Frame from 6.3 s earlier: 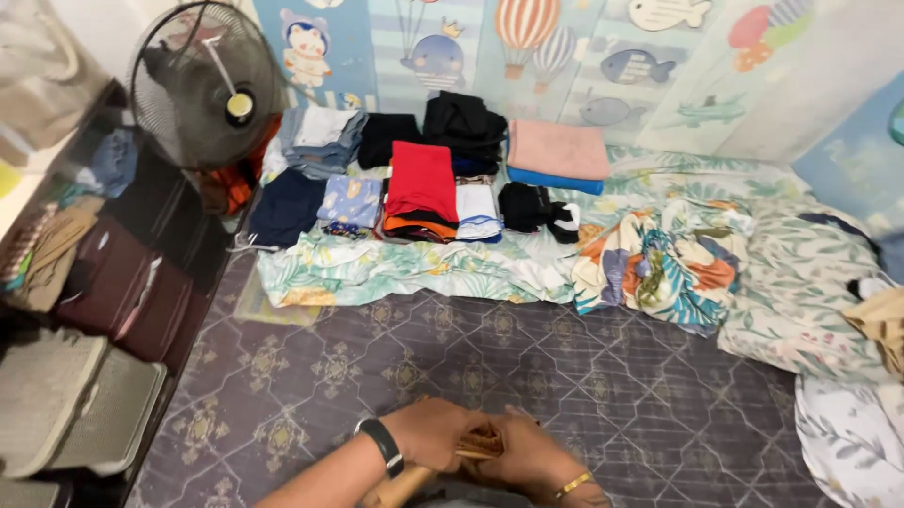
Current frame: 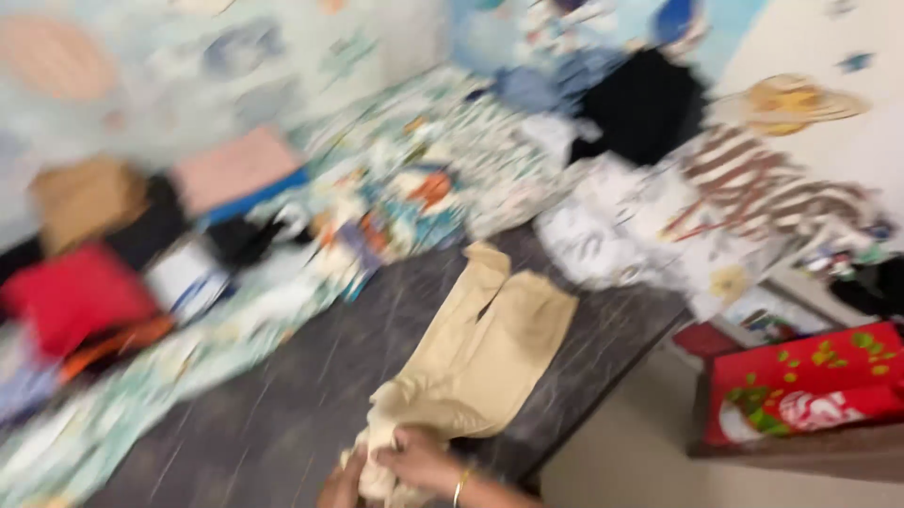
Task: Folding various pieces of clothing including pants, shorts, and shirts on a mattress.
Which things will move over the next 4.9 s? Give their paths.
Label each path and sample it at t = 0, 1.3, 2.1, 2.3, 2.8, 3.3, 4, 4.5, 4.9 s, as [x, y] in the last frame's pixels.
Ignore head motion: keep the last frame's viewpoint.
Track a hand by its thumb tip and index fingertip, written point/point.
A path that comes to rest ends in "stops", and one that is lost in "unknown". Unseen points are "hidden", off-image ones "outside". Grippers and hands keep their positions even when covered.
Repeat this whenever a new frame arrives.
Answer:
beige pants: [463, 361] [320, 464] [276, 455] [287, 438] [228, 436] [242, 445] outside [218, 477] [180, 446]
right hand: [377, 446]/[383, 445] [247, 424]/[234, 417] [241, 383]/[218, 387] [246, 361]/[223, 357] [311, 316]/[310, 291] [306, 286]/[293, 281] outside/[204, 448] [237, 356]/[217, 343] [215, 268]/[195, 246]

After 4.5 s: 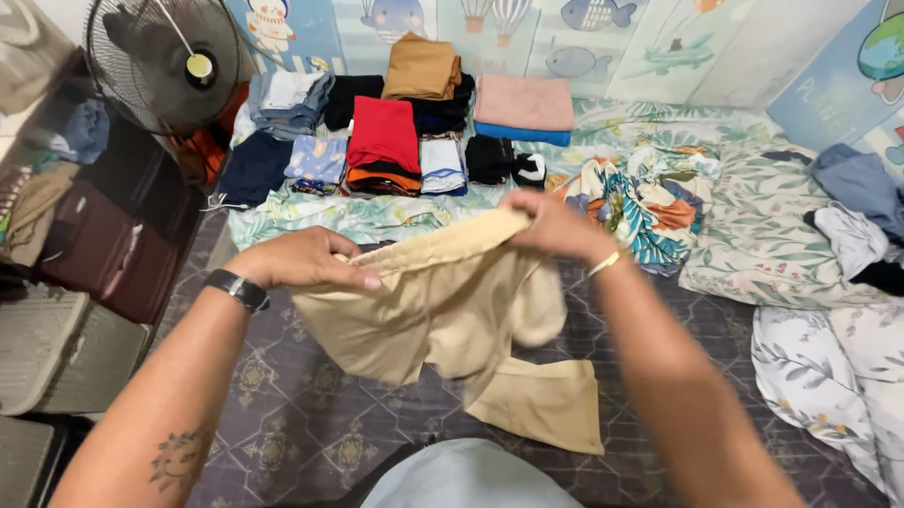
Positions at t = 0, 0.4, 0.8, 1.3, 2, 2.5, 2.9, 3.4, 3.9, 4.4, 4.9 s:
beige pants: [455, 310] [463, 272] [453, 316] [462, 372] [468, 391] [478, 400] [481, 393] [482, 390] [476, 423] [480, 429] [494, 438]
left hand: [374, 278]/[359, 280] [343, 199]/[349, 191] [371, 252]/[387, 237] [398, 423]/[403, 401] [398, 454]/[408, 441] [444, 458]/[452, 449] [450, 437]/[455, 429] [452, 409]/[453, 419] [469, 381]/[468, 384] [475, 377]/[472, 384] [487, 408]/[481, 388]
right hand: [503, 242]/[496, 225] [556, 171]/[554, 148] [527, 277]/[529, 251] [507, 426]/[505, 399] [511, 424]/[491, 414] [494, 444]/[490, 449] [480, 445]/[474, 442] [483, 428]/[480, 418] [487, 404]/[485, 392] [492, 401]/[494, 390] [506, 396]/[500, 383]

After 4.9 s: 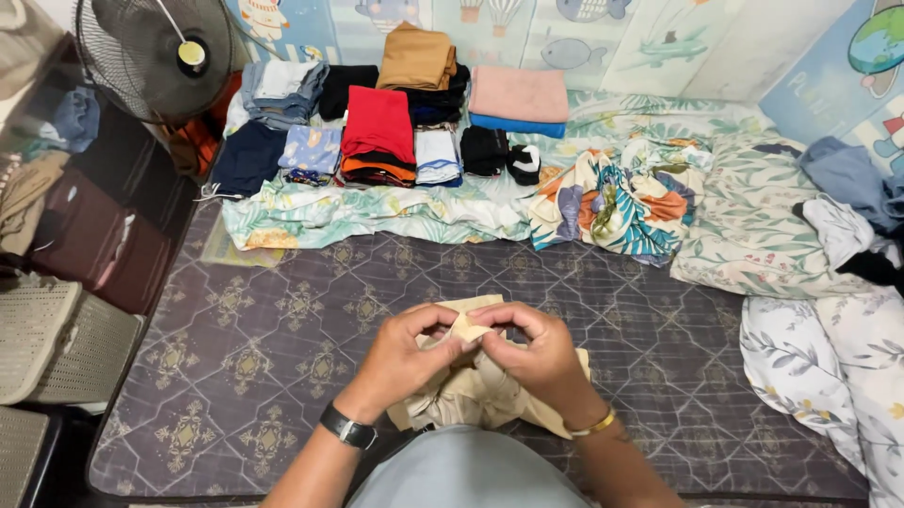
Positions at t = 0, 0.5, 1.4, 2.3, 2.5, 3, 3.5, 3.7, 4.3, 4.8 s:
left hand: [466, 344]/[461, 327] [463, 326]/[462, 330] [464, 317]/[472, 317] [468, 307]/[465, 326] [460, 301]/[462, 322] [470, 312]/[471, 322] [461, 323]/[466, 323] [459, 320]/[465, 322] [460, 321]/[460, 324] [473, 332]/[470, 324]

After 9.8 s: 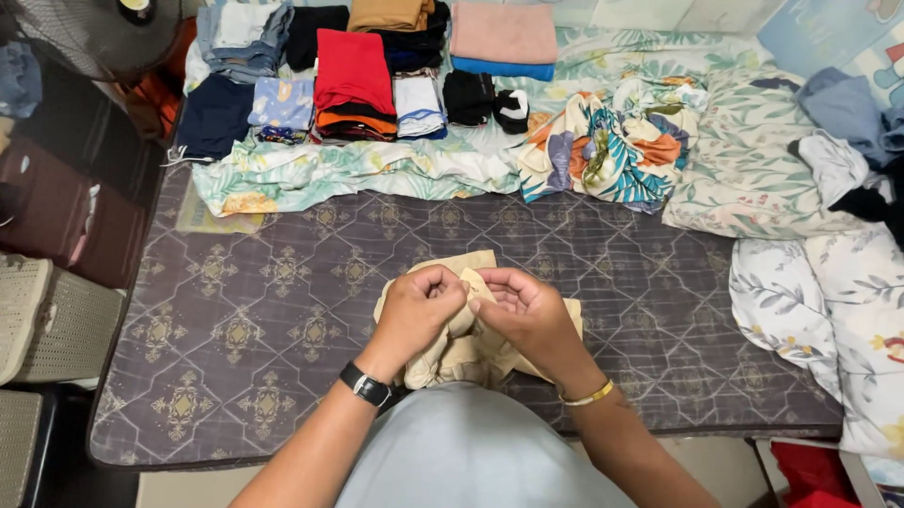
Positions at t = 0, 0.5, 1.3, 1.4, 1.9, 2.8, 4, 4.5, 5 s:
beige pants: [469, 333] [472, 328] [470, 330] [471, 331] [469, 331] [469, 330] [440, 295] [435, 264] [440, 222]
left hand: [464, 287]/[458, 299] [464, 284]/[455, 302] [464, 278]/[459, 288] [462, 276]/[458, 282] [460, 278]/[451, 291] [458, 276]/[456, 289] [444, 181]/[444, 187] [355, 195]/[359, 160] [335, 91]/[346, 100]
right hand: [480, 302]/[473, 277] [485, 302]/[472, 284] [485, 292]/[477, 279] [484, 294]/[477, 277] [481, 294]/[475, 275] [472, 299]/[469, 265] [460, 238]/[471, 197] [522, 190]/[510, 180] [551, 91]/[540, 95]

